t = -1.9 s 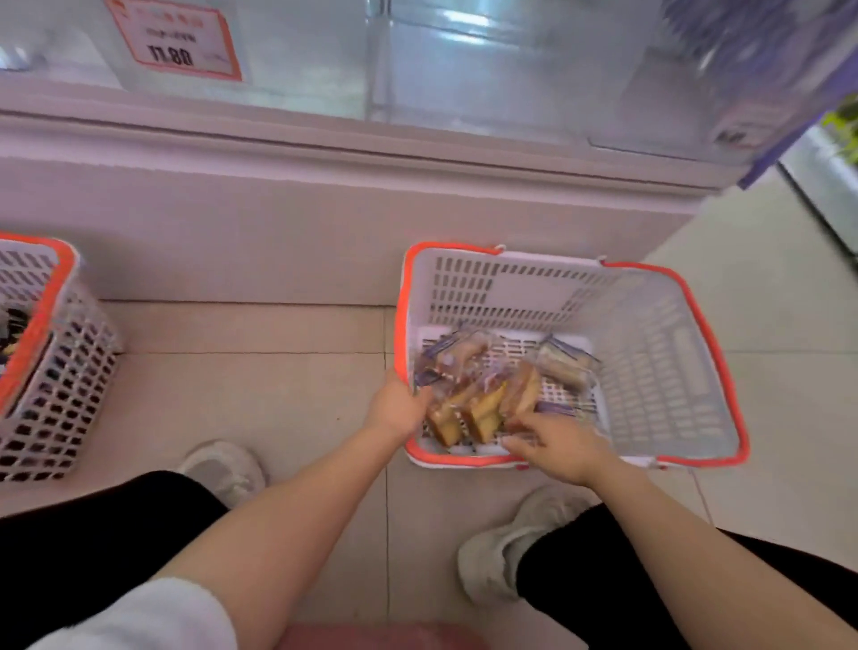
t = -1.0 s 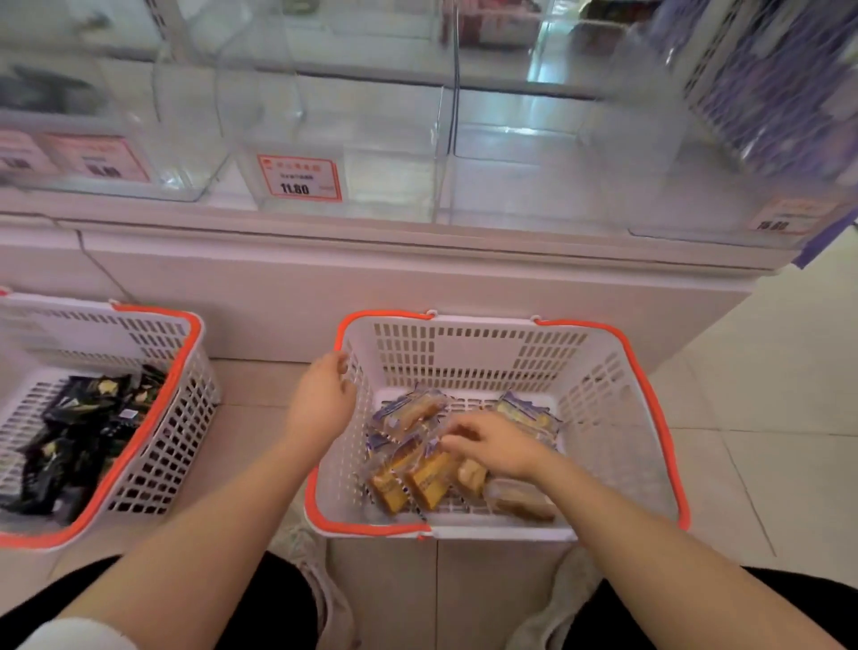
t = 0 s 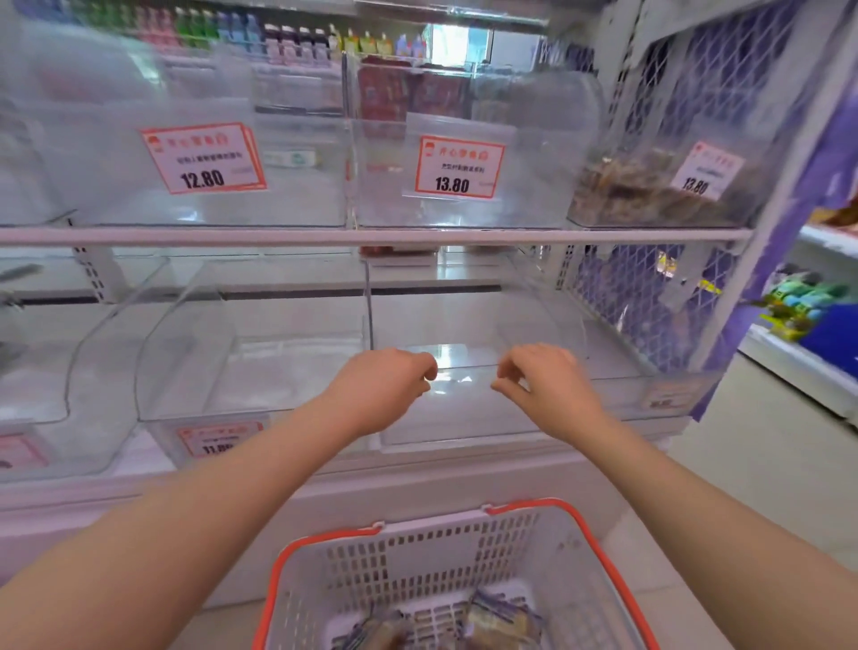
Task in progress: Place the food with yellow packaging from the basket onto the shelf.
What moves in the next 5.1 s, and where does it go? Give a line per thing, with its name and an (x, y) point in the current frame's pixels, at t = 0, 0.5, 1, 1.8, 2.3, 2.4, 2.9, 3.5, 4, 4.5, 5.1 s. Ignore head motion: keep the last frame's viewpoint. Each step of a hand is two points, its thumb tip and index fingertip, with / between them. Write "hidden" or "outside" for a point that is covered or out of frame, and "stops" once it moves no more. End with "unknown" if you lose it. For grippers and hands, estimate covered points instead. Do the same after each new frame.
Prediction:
clear plastic display bin: (476, 355) (497, 404) stops
wrapped yellow toast slice: outside outside outside outside outside outside outside (470, 600) (463, 557) (477, 410) (443, 357)
left hand: (430, 371)/(432, 363) (448, 480)/(454, 459) (427, 623)/(437, 606) outside outside/(417, 607) outside/(437, 615) outside (400, 556)/(388, 526) (378, 533)/(377, 539) (392, 358)/(387, 358) (401, 365)/(381, 339)
right hand: (489, 373)/(497, 371) (524, 478)/(536, 471) (498, 617)/(494, 611) outside outside outside outside (542, 519)/(511, 532) (536, 500)/(535, 514) (495, 429)/(506, 380) (458, 366)/(463, 342)

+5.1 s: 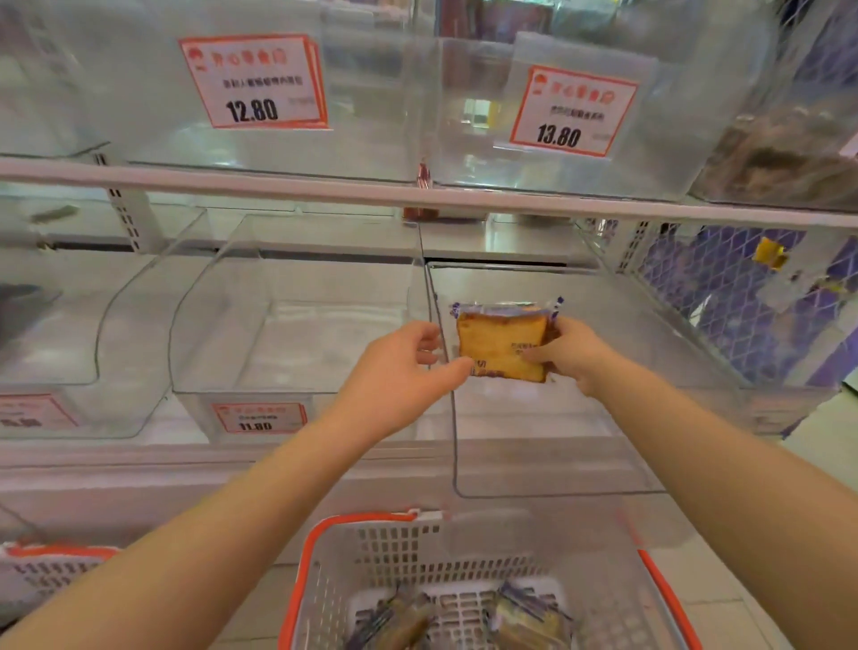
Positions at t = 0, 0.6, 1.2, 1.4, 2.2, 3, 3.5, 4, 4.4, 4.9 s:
wrapped yellow toast slice: (503, 343) (478, 337) (478, 346) stops
wrapped yellow toast slice: outside outside outside outside outside outside outside (500, 613) (488, 640) (480, 596)
left hand: (469, 355)/(442, 321) (463, 347)/(449, 327) (439, 616)/(436, 614) outside outside outside/(490, 623) outside/(509, 628) (475, 633)/(480, 569) (456, 611)/(466, 526) (379, 524)/(385, 550)
right hand: (519, 355)/(524, 327) (505, 342)/(507, 336) outside outside outside (600, 644)/outside outside/(548, 641) (519, 615)/(562, 544) (516, 626)/(545, 647) (565, 557)/(569, 558)

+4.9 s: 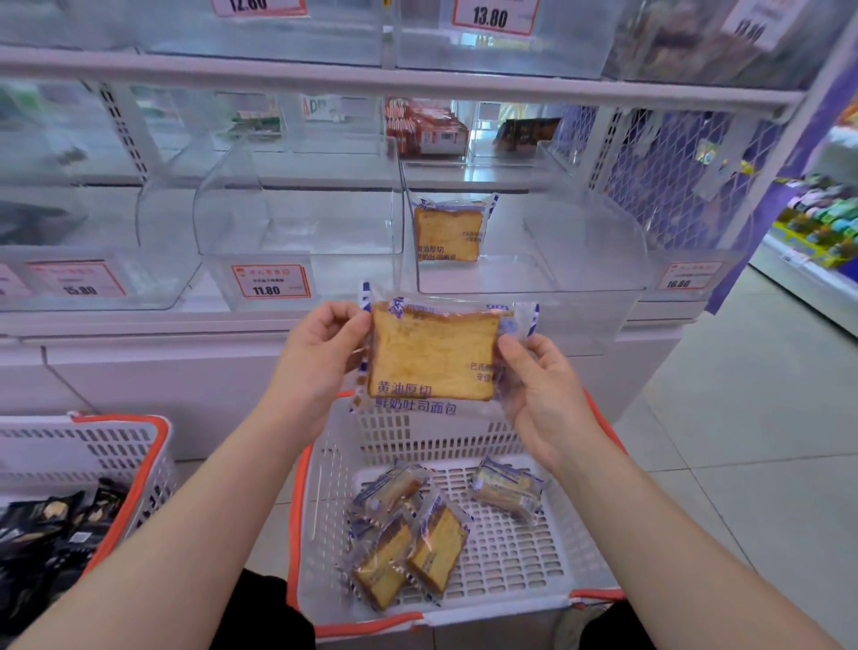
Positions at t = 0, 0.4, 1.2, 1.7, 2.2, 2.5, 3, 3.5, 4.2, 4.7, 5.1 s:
wrapped yellow toast slice: (436, 355) (444, 342) (495, 181) (460, 236) (454, 233) stops
wrapped yellow toast slice: (383, 563) (383, 563) (383, 563) (383, 563) (383, 563) (383, 563) (383, 563) (391, 568) (424, 475) (457, 478) (476, 401)
left hand: (363, 314)/(366, 322) (349, 293)/(357, 300) (398, 203)/(397, 207) (434, 220)/(419, 198) (401, 220)/(411, 226) (400, 351)/(407, 348) (390, 529)/(382, 507) (376, 573)/(362, 559) (426, 504)/(421, 492) (424, 438)/(426, 442) (400, 348)/(410, 360)
right hand: (499, 335)/(501, 333) (527, 313)/(533, 327) (512, 223)/(521, 209) (476, 257)/(486, 251) (482, 226)/(487, 222) (487, 332)/(478, 336) (477, 507)/(486, 520) (463, 540)/(468, 555) (433, 497)/(433, 494) (473, 493)/(466, 455) (542, 377)/(536, 378)

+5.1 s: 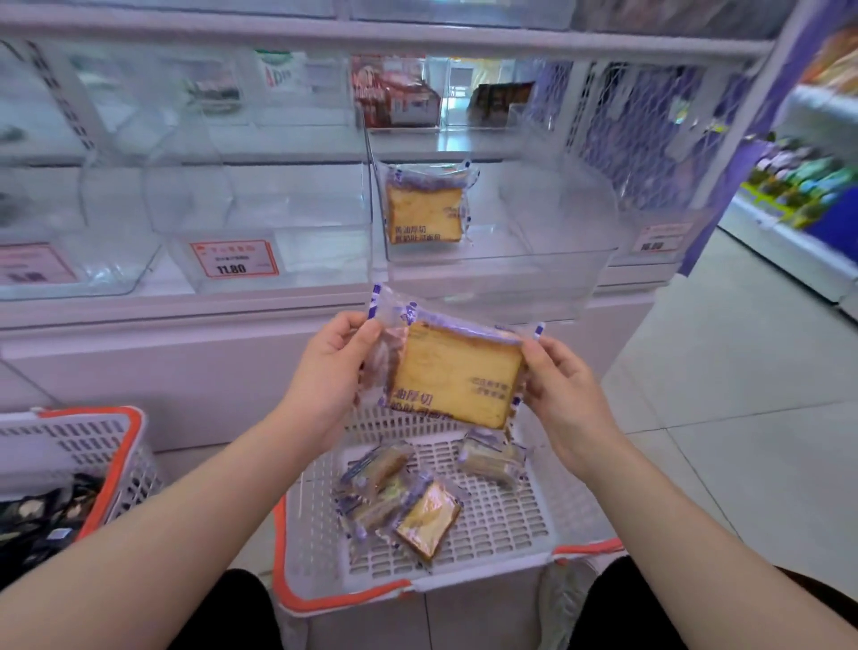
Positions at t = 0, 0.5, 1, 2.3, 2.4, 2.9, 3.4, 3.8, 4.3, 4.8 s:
wrapped yellow toast slice: (453, 371) (441, 314) (461, 183) (433, 223) stops
wrapped yellow toast slice: (375, 470) (375, 470) (375, 470) (375, 470) (375, 470) (375, 470) (383, 462) (426, 446) (430, 421) (447, 384)
left hand: (372, 320)/(382, 332) (354, 272)/(362, 278) (353, 162)/(358, 152) (365, 270)/(375, 272) (377, 321)/(384, 324) (374, 475)/(365, 461) (360, 473)/(360, 470) (399, 450)/(400, 449) (399, 385)/(408, 361) (436, 375)/(419, 349)
right hand: (517, 342)/(511, 344) (529, 291)/(515, 298) (500, 180)/(500, 169) (468, 234)/(450, 240) (461, 294)/(443, 304) (456, 464)/(461, 477) (445, 477)/(442, 489) (438, 446)/(457, 400) (443, 419)/(461, 397) (454, 366)/(497, 290)

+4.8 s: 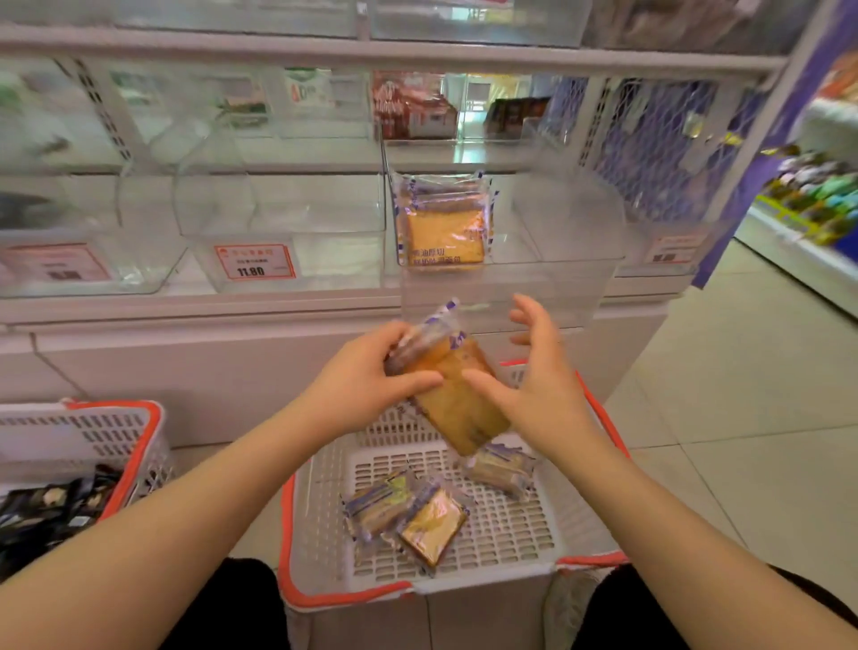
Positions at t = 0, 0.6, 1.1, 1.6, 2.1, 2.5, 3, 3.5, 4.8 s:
wrapped yellow toast slice: (453, 386) (456, 300) (450, 283) (474, 168) (469, 237) (450, 247) stops
wrapped yellow toast slice: (497, 468) (497, 468) (497, 468) (497, 468) (497, 468) (497, 468) (497, 468) (495, 459) (476, 454)
left hand: (442, 376)/(426, 351) (383, 269)/(386, 295) (345, 236)/(367, 265) (372, 133)/(387, 139) (421, 221)/(401, 190) (416, 220)/(399, 189) (387, 330)/(395, 331) (409, 469)/(410, 472) (467, 431)/(455, 419)
right hand: (459, 368)/(503, 295) (537, 293)/(529, 299) (525, 279)/(515, 285) (517, 176)/(515, 153) (500, 240)/(505, 226) (468, 229)/(472, 223) (476, 393)/(476, 399) (501, 472)/(507, 460) (519, 394)/(480, 429)

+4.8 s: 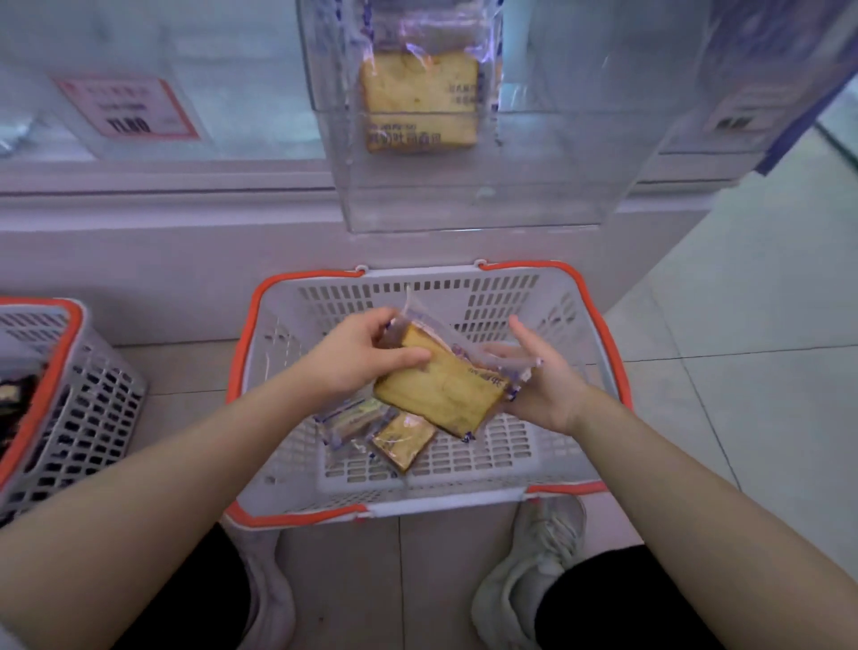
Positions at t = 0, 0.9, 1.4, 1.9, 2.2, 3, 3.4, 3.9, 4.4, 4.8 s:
wrapped yellow toast slice: (445, 379) (476, 243) (382, 192) (361, 215) (366, 217) outside (470, 75) (423, 132) (436, 133) (436, 133)
left hand: (431, 357)/(418, 342) (402, 241)/(377, 206) (330, 182)/(328, 163) (231, 118)/(255, 157) (242, 129)/(271, 150) outside outside (348, 82)/(333, 6) (296, 129)/(316, 136) (334, 361)/(337, 364)
right hand: (503, 311)/(452, 350) (485, 259)/(485, 239) (569, 148)/(494, 164) (466, 224)/(471, 235) (476, 214)/(482, 221) outside (512, 69)/(512, 34) (445, 122)/(454, 112) (424, 35)/(418, 17) (413, 364)/(417, 368)

